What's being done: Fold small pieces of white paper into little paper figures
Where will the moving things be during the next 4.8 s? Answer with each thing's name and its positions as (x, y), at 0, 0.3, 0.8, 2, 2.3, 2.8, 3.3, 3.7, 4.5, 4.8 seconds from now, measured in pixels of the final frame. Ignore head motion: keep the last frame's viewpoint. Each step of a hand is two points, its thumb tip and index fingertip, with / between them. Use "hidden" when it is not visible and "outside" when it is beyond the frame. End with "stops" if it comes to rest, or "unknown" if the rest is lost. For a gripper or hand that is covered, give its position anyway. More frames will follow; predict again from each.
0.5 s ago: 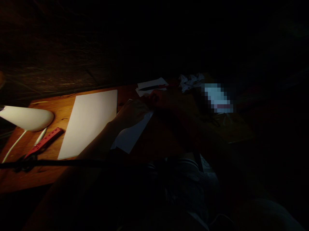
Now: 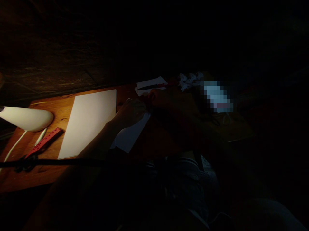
right hand: (152, 102)/(148, 99) (153, 104)/(148, 100) (153, 104)/(148, 100) (153, 104)/(148, 101) (152, 106)/(149, 101) (149, 106)/(148, 100) (147, 108)/(147, 100) (153, 105)/(148, 101) stops

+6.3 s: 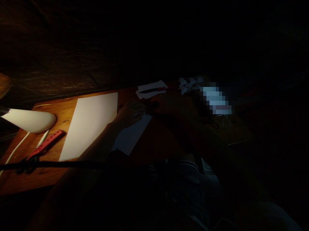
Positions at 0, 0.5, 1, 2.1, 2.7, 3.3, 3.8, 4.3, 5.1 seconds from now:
right hand: (151, 110)/(150, 108) (151, 109)/(148, 108) (150, 110)/(148, 108) (151, 112)/(150, 112) (152, 112)/(152, 113) (153, 112)/(152, 113) (155, 112)/(151, 113) (155, 110)/(148, 111) (160, 115)/(152, 117)

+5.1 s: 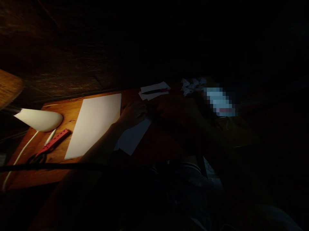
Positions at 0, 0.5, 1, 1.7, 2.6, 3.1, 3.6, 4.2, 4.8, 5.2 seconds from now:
small folded white paper piece: (148, 117) (147, 117) (148, 116) (147, 117) (148, 116) (147, 116) (146, 116) (143, 111) stops
left hand: (144, 114)/(146, 115) (144, 115)/(147, 115) (144, 114)/(148, 115) (144, 115)/(148, 114) (144, 115)/(150, 113) (144, 115)/(148, 114) (144, 115)/(148, 113) (143, 115)/(148, 103) (145, 114)/(146, 105) (145, 115)/(143, 105)
right hand: (162, 116)/(155, 118) (163, 117)/(154, 119) (163, 116)/(154, 117) (159, 113)/(154, 114) (160, 115)/(153, 116) (160, 114)/(154, 115) (159, 113)/(153, 114) (153, 111)/(150, 106) stops

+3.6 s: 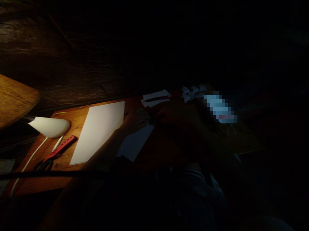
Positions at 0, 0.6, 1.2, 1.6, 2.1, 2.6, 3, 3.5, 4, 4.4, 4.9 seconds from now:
small folded white paper piece: (148, 123) (146, 117) (145, 117) (145, 117) (148, 113) (148, 116) (149, 117) (147, 118) (146, 116) (145, 117) (146, 121)
left hand: (146, 121)/(150, 119) (145, 121)/(150, 109) (147, 120)/(148, 112) (147, 121)/(145, 111) (149, 115)/(144, 114) (148, 112)/(145, 116) (151, 116)/(147, 117) (148, 121)/(145, 121) (147, 118)/(147, 116) (146, 119)/(145, 118) (148, 119)/(145, 119)
right hand: (161, 120)/(155, 120) (155, 118)/(152, 112) (155, 118)/(154, 114) (155, 118)/(152, 113) (147, 115)/(150, 113) (146, 115)/(148, 117) (148, 113)/(152, 115) (146, 117)/(150, 117) (147, 116)/(150, 116) (147, 118)/(151, 117) (148, 119)/(153, 119)

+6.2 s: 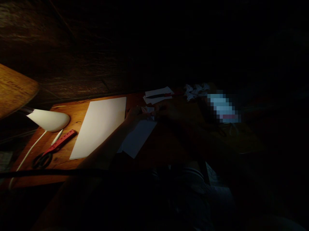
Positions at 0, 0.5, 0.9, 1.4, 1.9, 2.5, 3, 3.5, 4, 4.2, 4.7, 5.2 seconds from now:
small folded white paper piece: (149, 113) (147, 110) (147, 112) (144, 117) (145, 119) (145, 119) (146, 118) (145, 118) (144, 119) (143, 118) stops
left hand: (152, 116)/(144, 117) (151, 113)/(145, 112) (150, 115)/(146, 113) (146, 113)/(145, 112) (148, 119)/(151, 118) (150, 123)/(149, 118) (148, 120)/(150, 116) (148, 118)/(149, 117) (146, 118)/(148, 120) (142, 118)/(147, 120) (145, 120)/(146, 121) (147, 117)/(148, 118)
right hand: (149, 116)/(158, 115) (149, 118)/(154, 112) (153, 113)/(152, 112) (154, 118)/(150, 118) (154, 120)/(152, 119) (153, 122)/(152, 118) (155, 117)/(152, 116) (155, 115)/(153, 115) (150, 122)/(149, 120) (150, 121)/(149, 120) (151, 116)/(148, 117) (152, 116)/(148, 115)

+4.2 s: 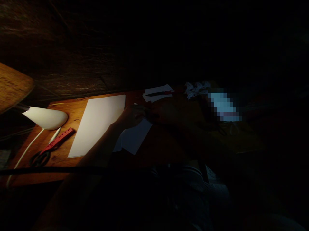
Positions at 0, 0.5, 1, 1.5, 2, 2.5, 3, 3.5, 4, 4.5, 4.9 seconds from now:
small folded white paper piece: (142, 116) (141, 116) (142, 114) (142, 113) (142, 114) (142, 113) (143, 113) (143, 114) (142, 107) (144, 108) (145, 111)
right hand: (150, 119)/(149, 118) (151, 115)/(147, 116) (151, 114)/(147, 113) (150, 114)/(148, 113) (151, 114)/(150, 113) (152, 115)/(151, 114) (151, 115)/(150, 115) (152, 115)/(150, 114) (151, 115)/(150, 113) (156, 116)/(151, 119) (157, 116)/(151, 120)

